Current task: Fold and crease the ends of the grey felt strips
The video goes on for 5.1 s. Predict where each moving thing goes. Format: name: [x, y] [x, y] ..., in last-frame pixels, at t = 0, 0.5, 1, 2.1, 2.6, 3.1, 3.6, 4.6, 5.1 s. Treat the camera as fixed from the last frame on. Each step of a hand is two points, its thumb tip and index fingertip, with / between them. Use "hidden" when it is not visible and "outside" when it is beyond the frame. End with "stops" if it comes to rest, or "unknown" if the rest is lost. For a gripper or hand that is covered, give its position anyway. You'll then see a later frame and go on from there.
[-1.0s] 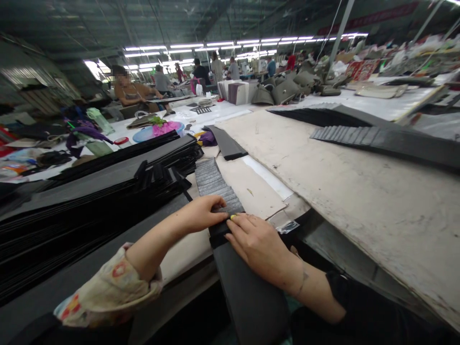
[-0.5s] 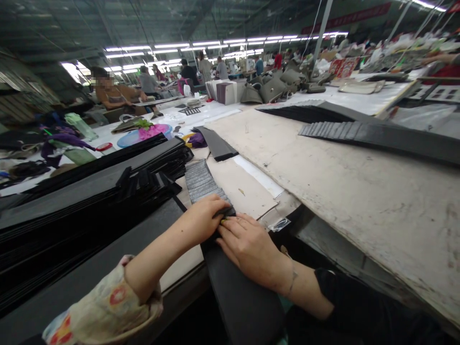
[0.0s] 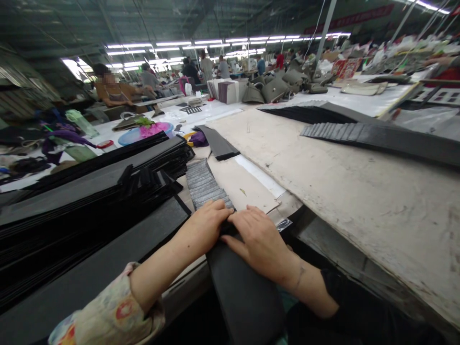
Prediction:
bunch of grey felt strips: [239, 281] [238, 278] [235, 283] [236, 286] [239, 289] stops
left hand: [224, 221]/[234, 220] [223, 225]/[233, 220] [210, 233]/[210, 219] [196, 221]/[201, 218] [203, 231]/[209, 226] [194, 233]/[206, 227] [199, 219]/[201, 220] [222, 212]/[230, 208] [225, 218]/[234, 216]
right hand: [226, 237]/[227, 223] [226, 230]/[229, 205] [215, 234]/[215, 217] [213, 242]/[219, 231] [212, 243]/[213, 226] [209, 239]/[214, 234] [214, 241]/[210, 229] [214, 248]/[213, 236] [221, 243]/[219, 241]

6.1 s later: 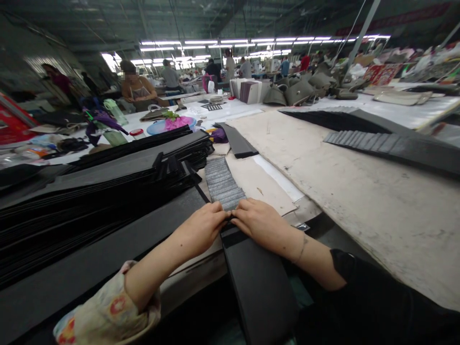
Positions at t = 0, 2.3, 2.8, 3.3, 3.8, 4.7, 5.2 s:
bunch of grey felt strips: [255, 274] hidden [353, 186] stops
bunch of grey felt strips: hidden [255, 257] [255, 257] [258, 276] [254, 272] [254, 276] [256, 276]
left hand: [226, 223]/[233, 222] [235, 249]/[234, 226] unknown

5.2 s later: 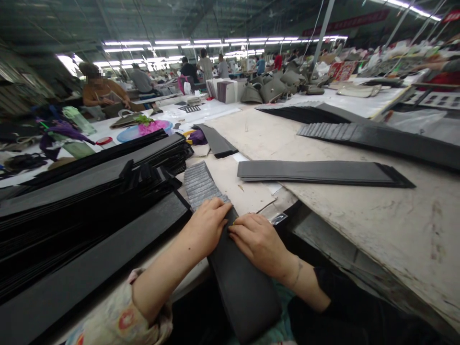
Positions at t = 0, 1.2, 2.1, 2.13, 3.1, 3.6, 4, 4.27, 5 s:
bunch of grey felt strips: [237, 271] [236, 272] [236, 273] [236, 273] [236, 277] [236, 278] [235, 280] [236, 280] [237, 276]
left hand: [225, 219]/[233, 211] [213, 229]/[214, 219] [200, 240]/[207, 229] [198, 241]/[207, 230] [210, 209]/[206, 214] [225, 211]/[225, 206] [221, 215]/[225, 210] [225, 216]/[231, 211] [226, 221]/[231, 221]
right hand: [233, 236]/[230, 233] [227, 224]/[217, 212] [215, 238]/[212, 228] [215, 238]/[212, 228] [218, 240]/[212, 225] [218, 243]/[212, 229] [221, 248]/[217, 239] [221, 247]/[218, 239] [228, 235]/[225, 226]

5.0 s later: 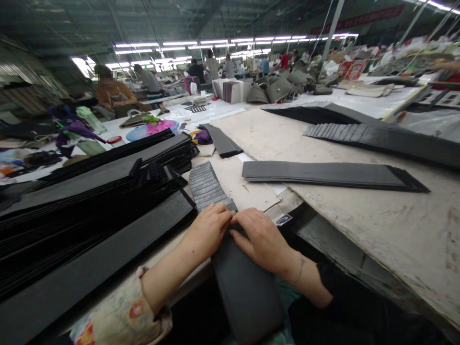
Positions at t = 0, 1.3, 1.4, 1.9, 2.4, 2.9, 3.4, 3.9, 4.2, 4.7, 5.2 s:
left hand: [230, 220]/[236, 220] [212, 235]/[214, 230] [210, 238]/[214, 229] [203, 213]/[209, 209] [213, 206]/[212, 209] [223, 215]/[223, 205] [225, 214]/[230, 206] [226, 214]/[233, 212] [225, 217]/[232, 213] [210, 226]/[214, 217] [206, 229]/[214, 227]
right hand: [232, 233]/[230, 225] [218, 235]/[222, 229] [219, 235]/[222, 230] [220, 235]/[222, 228] [220, 235]/[221, 228] [222, 237]/[220, 228] [223, 243]/[221, 232] [224, 241]/[221, 233] [224, 232]/[225, 232] [220, 229]/[217, 214] [218, 231]/[220, 225]

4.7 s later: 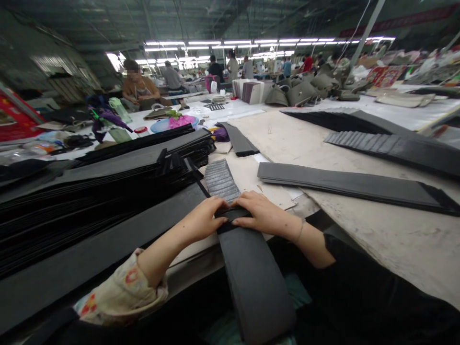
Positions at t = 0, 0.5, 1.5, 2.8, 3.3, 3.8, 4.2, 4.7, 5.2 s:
left hand: [225, 219]/[229, 211] [222, 222]/[228, 221] [227, 203]/[225, 206] [235, 212]/[240, 208] [228, 216]/[230, 206] [228, 216]/[231, 211] [223, 216]/[226, 212] [223, 218]/[227, 215] [223, 214]/[227, 208]
right hand: [235, 224]/[233, 209] [234, 226]/[236, 219] [237, 223]/[236, 219] [238, 218]/[239, 219] [234, 213]/[232, 204] [233, 213]/[235, 209] [232, 213]/[234, 209] [233, 213]/[233, 215] [241, 186]/[243, 202]

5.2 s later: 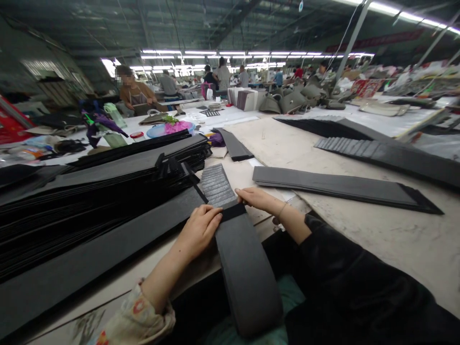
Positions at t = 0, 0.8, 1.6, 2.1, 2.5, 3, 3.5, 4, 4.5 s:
bunch of grey felt strips: [244, 262] [246, 264] [264, 283] [333, 216] [361, 188] stops
fanned stack of grey felt strips: [217, 186] [217, 186] [217, 186] [217, 186] [217, 186] [240, 243] [241, 260] [237, 257] [235, 258]
right hand: [237, 189]/[239, 204] [237, 196]/[247, 210] [266, 284]/[249, 269] unknown

